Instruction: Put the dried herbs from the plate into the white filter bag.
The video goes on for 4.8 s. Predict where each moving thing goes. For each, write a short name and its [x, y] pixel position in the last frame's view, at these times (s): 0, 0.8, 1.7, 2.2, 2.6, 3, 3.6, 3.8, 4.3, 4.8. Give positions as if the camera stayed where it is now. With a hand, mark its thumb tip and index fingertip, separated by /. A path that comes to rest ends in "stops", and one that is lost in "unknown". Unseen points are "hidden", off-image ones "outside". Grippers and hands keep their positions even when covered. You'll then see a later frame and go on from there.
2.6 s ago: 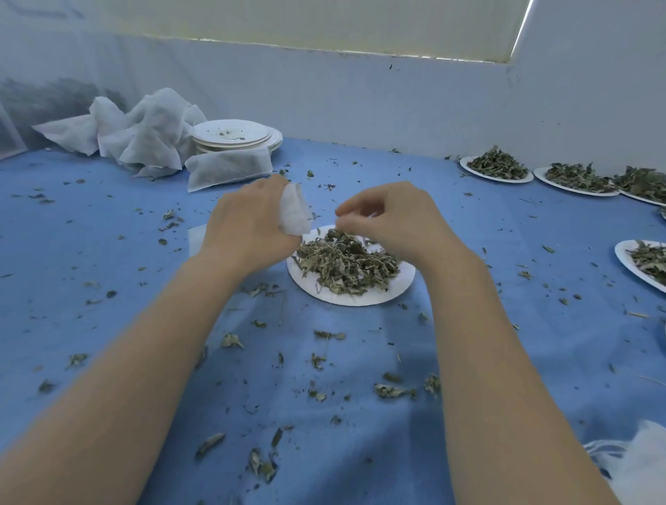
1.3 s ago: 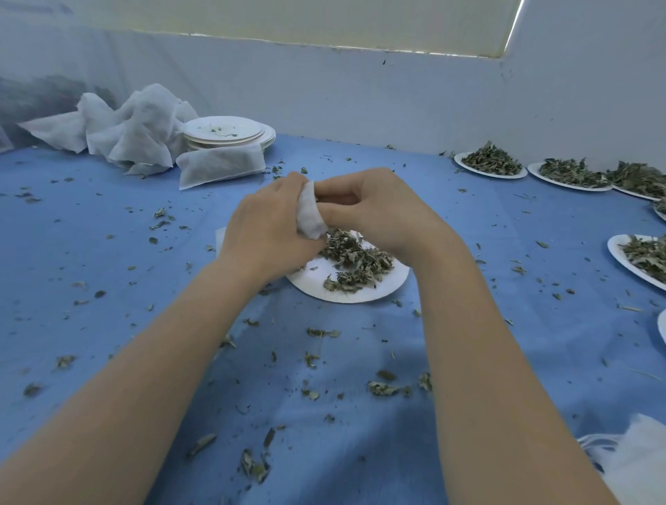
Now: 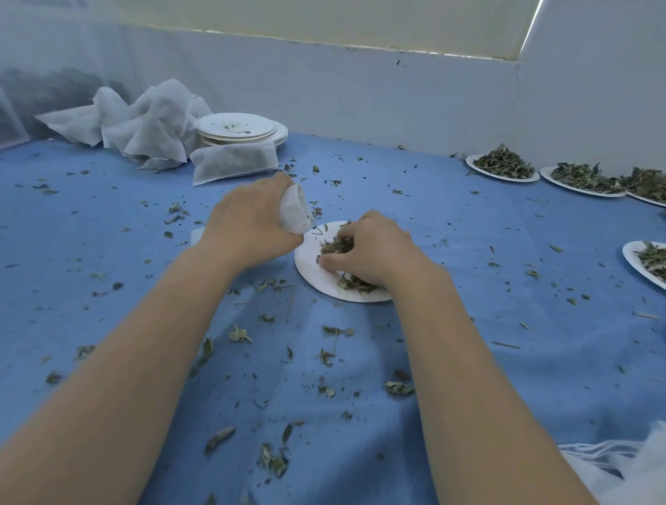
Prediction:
white filter bag: [293, 211] [311, 226] [321, 224] [314, 211] [325, 222] [306, 216] [304, 216] [305, 217] [304, 220] [327, 225]
left hand: [298, 228]/[293, 197] [311, 242]/[307, 209] [334, 236]/[331, 205] [329, 226]/[321, 197] [340, 239]/[337, 212] [314, 230]/[310, 194] [310, 229]/[304, 196] [310, 230]/[307, 199] [307, 233]/[303, 201] [336, 239]/[331, 206]
right hand: [319, 255]/[337, 247] [327, 225]/[323, 223] [339, 230]/[312, 224] [344, 223]/[342, 208] [342, 228]/[323, 240] [370, 237]/[348, 221] [341, 219]/[332, 219] [317, 244]/[336, 241] [342, 213]/[335, 216] [326, 219]/[319, 221]

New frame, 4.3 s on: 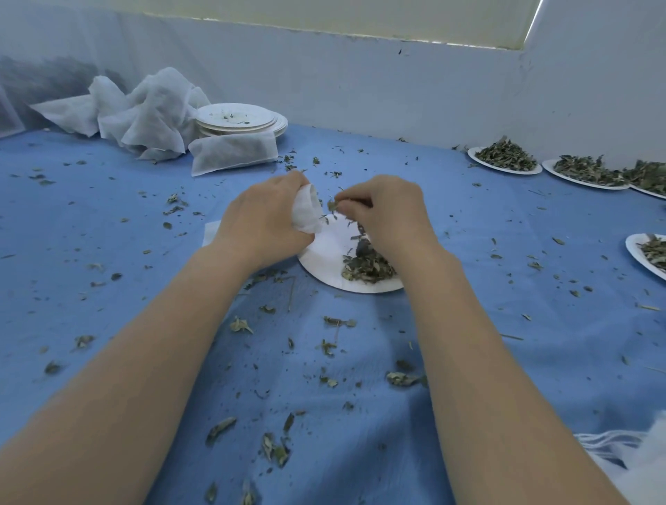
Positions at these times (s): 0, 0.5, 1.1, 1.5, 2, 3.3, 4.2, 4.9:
white filter bag: [305, 210] [328, 216] [321, 210] [308, 212] [308, 211] [317, 209] [320, 215] [325, 210]
left hand: [307, 224]/[304, 192] [338, 229]/[332, 196] [333, 225]/[332, 190] [313, 227]/[313, 195] [313, 226]/[313, 191] [326, 224]/[323, 192] [327, 226]/[325, 193] [341, 226]/[330, 197]
right hand: [344, 204]/[336, 206] [328, 209]/[320, 211] [326, 211]/[319, 228] [352, 237]/[352, 217] [343, 253]/[339, 243] [354, 266]/[366, 231] [347, 205]/[343, 198] [328, 203]/[314, 201]

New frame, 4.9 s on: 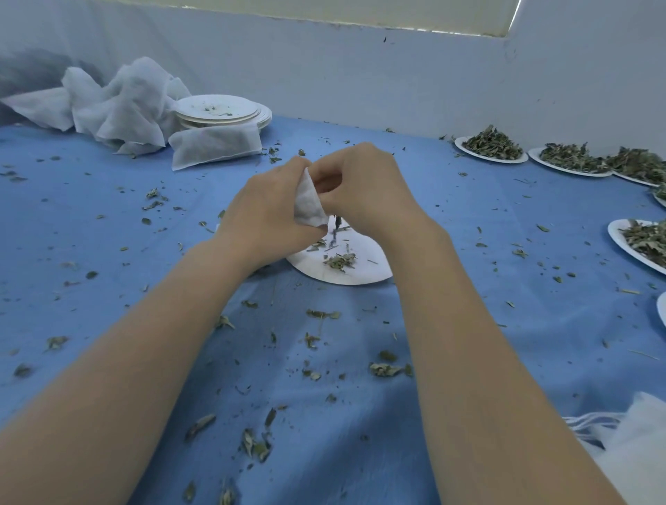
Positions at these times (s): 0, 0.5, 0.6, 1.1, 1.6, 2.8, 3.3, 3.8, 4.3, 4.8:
white filter bag: [308, 202] [298, 188] [298, 189] [309, 201] [310, 203] [284, 194] [287, 199] [287, 201] [309, 208] [293, 204]
left hand: [325, 217]/[312, 189] [318, 199]/[307, 171] [317, 199]/[307, 171] [323, 217]/[319, 180] [328, 228]/[317, 199] [284, 217]/[280, 190] [284, 224]/[277, 200] [282, 227]/[280, 200] [326, 226]/[309, 207] [307, 230]/[296, 195]
right hand: [309, 194]/[295, 192] [319, 198]/[307, 210] [317, 195]/[307, 205] [324, 198]/[314, 196] [334, 212]/[300, 219] [339, 229]/[299, 241] [326, 271]/[319, 253] [334, 253]/[325, 249] [322, 199]/[315, 204] [354, 218]/[359, 204]

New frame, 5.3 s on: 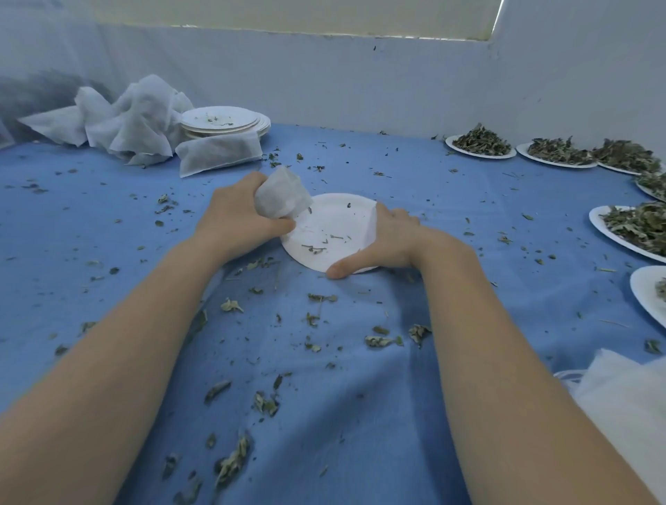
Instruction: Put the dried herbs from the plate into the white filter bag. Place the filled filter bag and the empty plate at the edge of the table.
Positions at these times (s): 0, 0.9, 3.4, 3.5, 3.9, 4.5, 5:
white filter bag: [279, 196] [157, 125] hidden hidden hidden [155, 135] [155, 135]
white paper plate: [335, 232] [238, 111] hidden hidden [220, 120] stops
paper plate of dried herbs: [480, 145] [480, 145] [480, 145] [481, 141] [474, 142] [426, 151] [298, 226]
left hand: [293, 218]/[280, 192] [156, 126]/[133, 109] unknown
right hand: [326, 273]/[367, 207] [209, 121]/[275, 109] unknown

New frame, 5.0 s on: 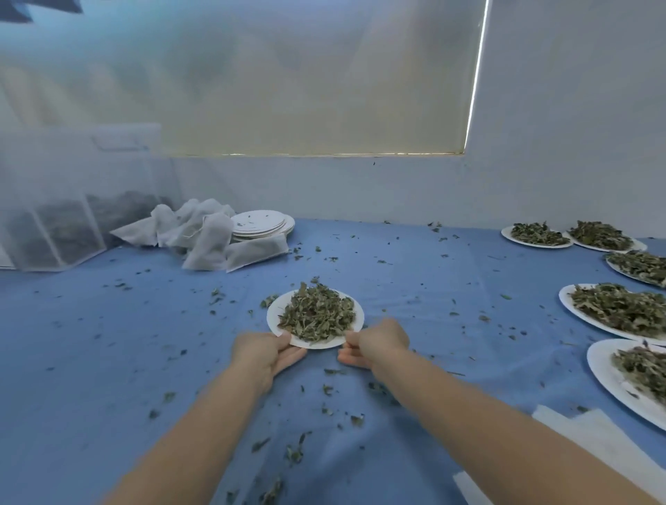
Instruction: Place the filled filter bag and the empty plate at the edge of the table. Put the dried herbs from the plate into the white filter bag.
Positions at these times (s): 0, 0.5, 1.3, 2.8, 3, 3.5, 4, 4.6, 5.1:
white filter bag: [588, 463] [588, 463] outside [401, 317] [401, 318] [403, 298] [339, 299] [264, 285] [270, 304]
left hand: [294, 341]/[290, 340] [333, 354]/[332, 335] [572, 477]/[544, 417] [403, 242]/[407, 251] [406, 249]/[410, 256] [419, 253]/[424, 257] [405, 314]/[412, 231] [249, 294]/[250, 262] [250, 314]/[273, 279]
right hand: [347, 343]/[353, 339] [368, 335]/[373, 346] [581, 487]/[593, 420] [419, 268]/[431, 287] [407, 279]/[426, 278] [420, 277]/[404, 288] [406, 265]/[372, 275] [314, 261]/[311, 269] [300, 316]/[302, 296]

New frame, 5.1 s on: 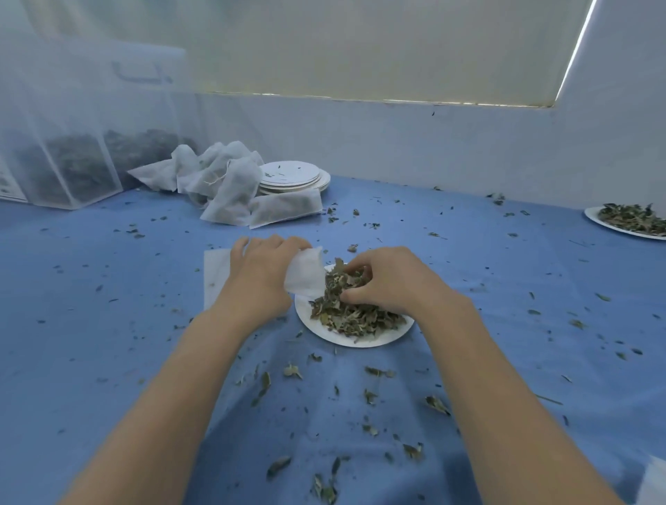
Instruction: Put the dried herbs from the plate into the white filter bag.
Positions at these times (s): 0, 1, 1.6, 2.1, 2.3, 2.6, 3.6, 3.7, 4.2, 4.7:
white filter bag: [300, 273] [321, 273] [311, 255] [323, 265] [321, 267] [327, 269] [316, 275] [316, 274] [325, 274] [297, 264]
left hand: [275, 283]/[306, 243] [324, 292]/[328, 243] [313, 275]/[321, 235] [341, 286]/[340, 240] [334, 286]/[334, 240] [341, 285]/[340, 242] [308, 298]/[314, 252] [309, 298]/[314, 252] [331, 299]/[332, 253] [302, 289]/[296, 244]
right hand: [338, 293]/[340, 268] [332, 269]/[325, 235] [344, 258]/[334, 224] [331, 261]/[318, 266] [328, 263]/[318, 267] [335, 268]/[317, 275] [380, 262]/[372, 252] [373, 268]/[363, 254] [330, 282]/[310, 272] [332, 290]/[334, 259]

